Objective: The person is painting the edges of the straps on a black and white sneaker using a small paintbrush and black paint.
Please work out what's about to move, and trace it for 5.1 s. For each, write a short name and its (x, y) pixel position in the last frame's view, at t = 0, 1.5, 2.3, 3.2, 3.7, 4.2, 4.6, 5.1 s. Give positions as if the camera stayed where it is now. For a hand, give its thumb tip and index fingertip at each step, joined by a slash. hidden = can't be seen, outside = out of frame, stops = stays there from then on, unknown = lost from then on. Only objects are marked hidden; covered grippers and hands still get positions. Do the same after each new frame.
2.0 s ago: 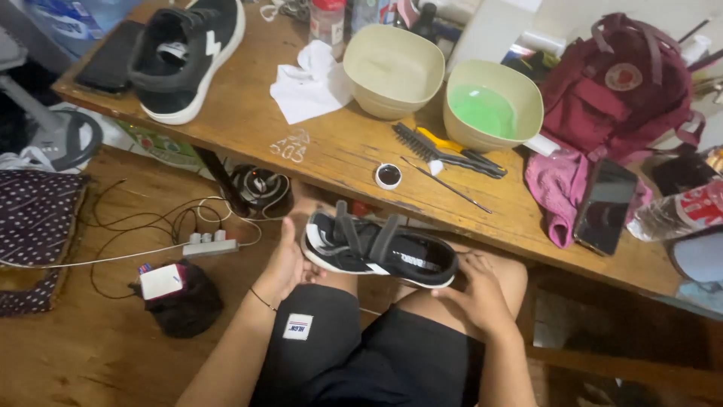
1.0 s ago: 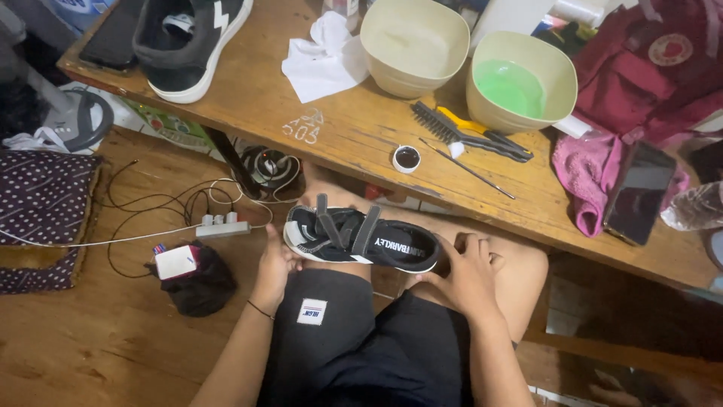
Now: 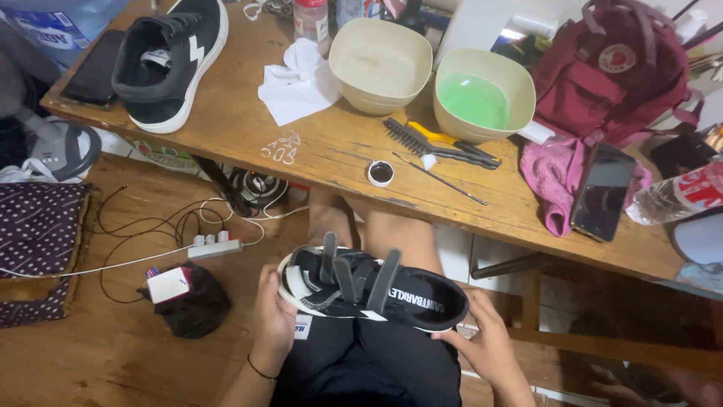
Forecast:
black and white sneaker with straps: (373, 291) (351, 302) (332, 308) (327, 303) (322, 314) (365, 296) (314, 318) (328, 286)
left hand: (274, 274)/(287, 276) (263, 308)/(268, 310) (300, 313)/(288, 290) (327, 283)/(344, 258) (348, 289)/(342, 283) (294, 286)/(295, 253) (355, 250)/(346, 255) (356, 236)/(336, 252)
right hand: (431, 332)/(440, 295) (416, 327)/(421, 288) (339, 259)/(378, 271) (350, 268)/(354, 266) (358, 243)/(366, 242) (210, 373)/(198, 314) (268, 279)/(239, 241) (351, 226)/(354, 210)

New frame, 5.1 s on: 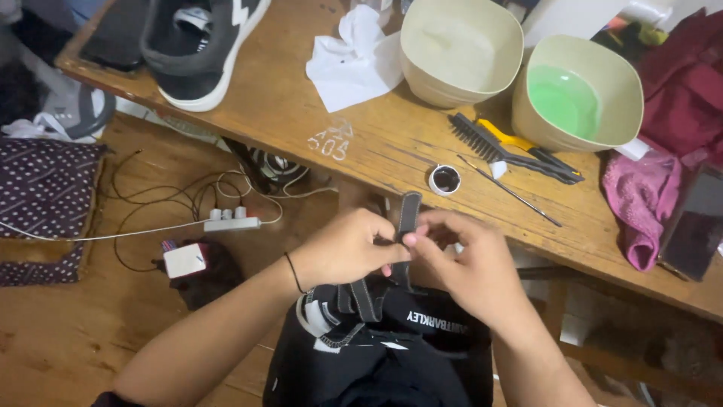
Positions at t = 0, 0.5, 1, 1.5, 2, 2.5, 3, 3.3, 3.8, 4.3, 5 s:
black and white sneaker with straps: (386, 318) (397, 303) (392, 309) (395, 310) (391, 301) (388, 301) (389, 299) (389, 298) (387, 300) (373, 305) (365, 307)
small thin paintbrush: (511, 191) (511, 191) (511, 191) (511, 191) (538, 204) (557, 206) (538, 196) (522, 198) (518, 194) (523, 252) (473, 277)
left hand: (413, 254)/(388, 270) (415, 261)/(396, 255) (413, 239)/(402, 235) (412, 238)/(402, 236) (407, 232)/(416, 181) (408, 230)/(418, 176) (408, 230)/(419, 176) (407, 226)/(420, 174) (408, 224)/(415, 189) (403, 224)/(413, 196) (396, 224)/(407, 207)
right hand: (410, 243)/(414, 225) (417, 221)/(424, 218) (421, 274)/(420, 265) (514, 219)/(514, 214) (556, 215)/(544, 218) (538, 224)/(547, 213) (551, 194)/(571, 196) (526, 196)/(544, 203) (527, 189)/(543, 194) (536, 246)/(564, 247) (480, 276)/(501, 279)

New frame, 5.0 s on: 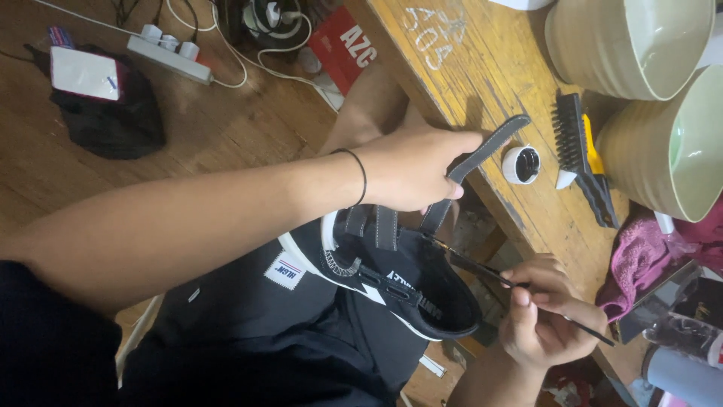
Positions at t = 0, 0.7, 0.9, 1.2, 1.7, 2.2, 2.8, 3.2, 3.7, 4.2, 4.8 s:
small thin paintbrush: (520, 289) (513, 290) (513, 292) (514, 299) (514, 300) (621, 279) (610, 224) (616, 307) (513, 299) (518, 303) (509, 306)
right hand: (521, 290)/(547, 304) (509, 288)/(532, 301) (512, 293)/(532, 306) (511, 298)/(532, 313) (511, 296)/(520, 314) (639, 285)/(671, 308) (619, 223)/(633, 237) (621, 302)/(646, 320) (508, 294)/(526, 310) (514, 298)/(532, 313) (499, 299)/(507, 311)

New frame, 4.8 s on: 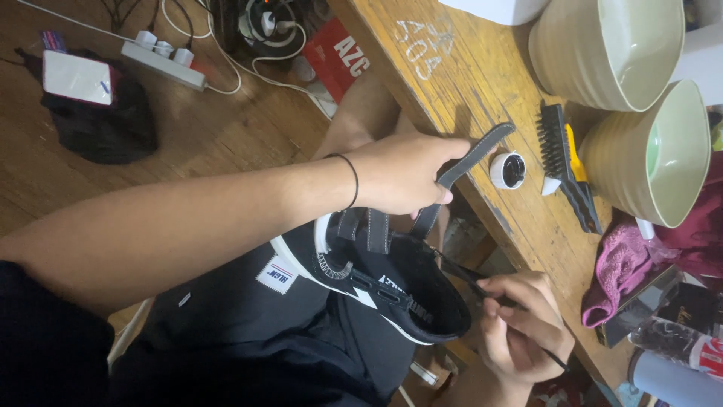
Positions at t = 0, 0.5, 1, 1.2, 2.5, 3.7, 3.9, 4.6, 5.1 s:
small thin paintbrush: (499, 308) (499, 305) (584, 311) (603, 244) (586, 223) (517, 294) (520, 293) (513, 284) (514, 289)
right hand: (489, 301)/(498, 313) (491, 302)/(497, 312) (577, 305)/(642, 331) (612, 246)/(631, 262) (586, 221)/(598, 234) (516, 293)/(541, 307) (518, 289)/(543, 306) (509, 282)/(525, 293) (507, 287)/(524, 301)

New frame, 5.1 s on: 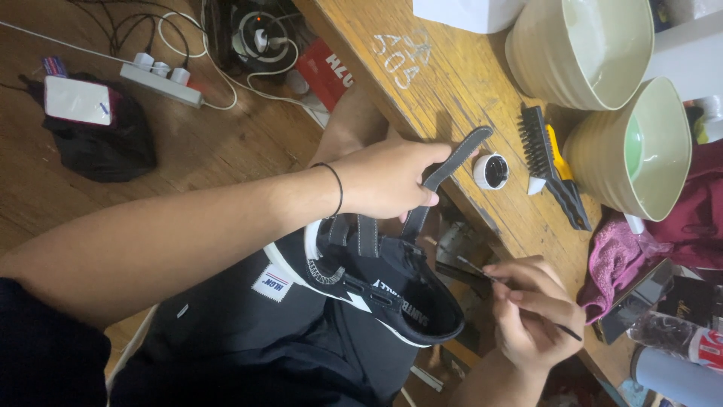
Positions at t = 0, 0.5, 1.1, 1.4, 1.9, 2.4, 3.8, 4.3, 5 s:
black and white sneaker with straps: (366, 276) (366, 276) (366, 276) (365, 276) (365, 275) (365, 275) (373, 279) (383, 280) (381, 277)
small thin paintbrush: (502, 287) (502, 299) (501, 295) (502, 296) (499, 298) (503, 299) (596, 240) (578, 221) (560, 216)
left hand: (437, 198)/(454, 179) (437, 197)/(446, 187) (437, 199)/(442, 189) (438, 198)/(446, 187) (438, 198)/(443, 189) (437, 198)/(438, 190) (462, 178)/(428, 185) (465, 168)/(439, 163) (470, 157)/(442, 149)
right hand: (494, 286)/(511, 299) (490, 304)/(510, 312) (486, 304)/(503, 309) (488, 307)/(505, 311) (485, 304)/(503, 310) (489, 304)/(510, 310) (607, 256)/(630, 264) (595, 231)/(612, 239) (576, 213)/(593, 228)

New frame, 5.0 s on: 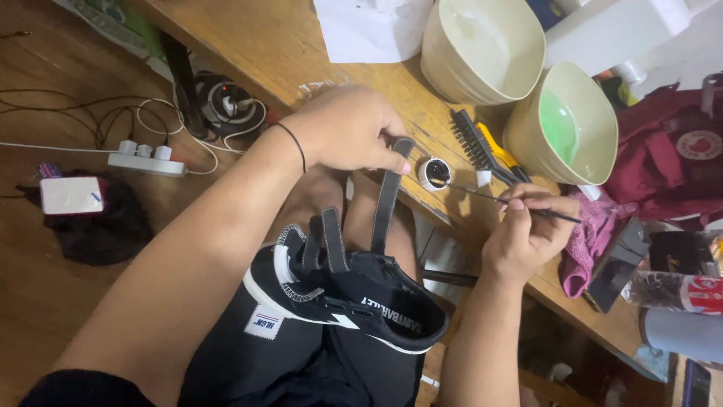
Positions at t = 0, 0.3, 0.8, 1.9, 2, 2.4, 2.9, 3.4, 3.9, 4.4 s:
small thin paintbrush: (505, 201) (511, 197) (536, 247) (457, 285) (453, 288) (451, 287) (446, 292) (445, 293) (444, 292) (448, 288)
left hand: (402, 168)/(376, 167) (408, 169)/(378, 163) (415, 171)/(375, 158) stops
right hand: (517, 196)/(535, 206) (521, 195)/(538, 202) (549, 243)/(575, 255) (454, 285)/(470, 292) (453, 288)/(467, 295) (448, 292)/(463, 296) stops

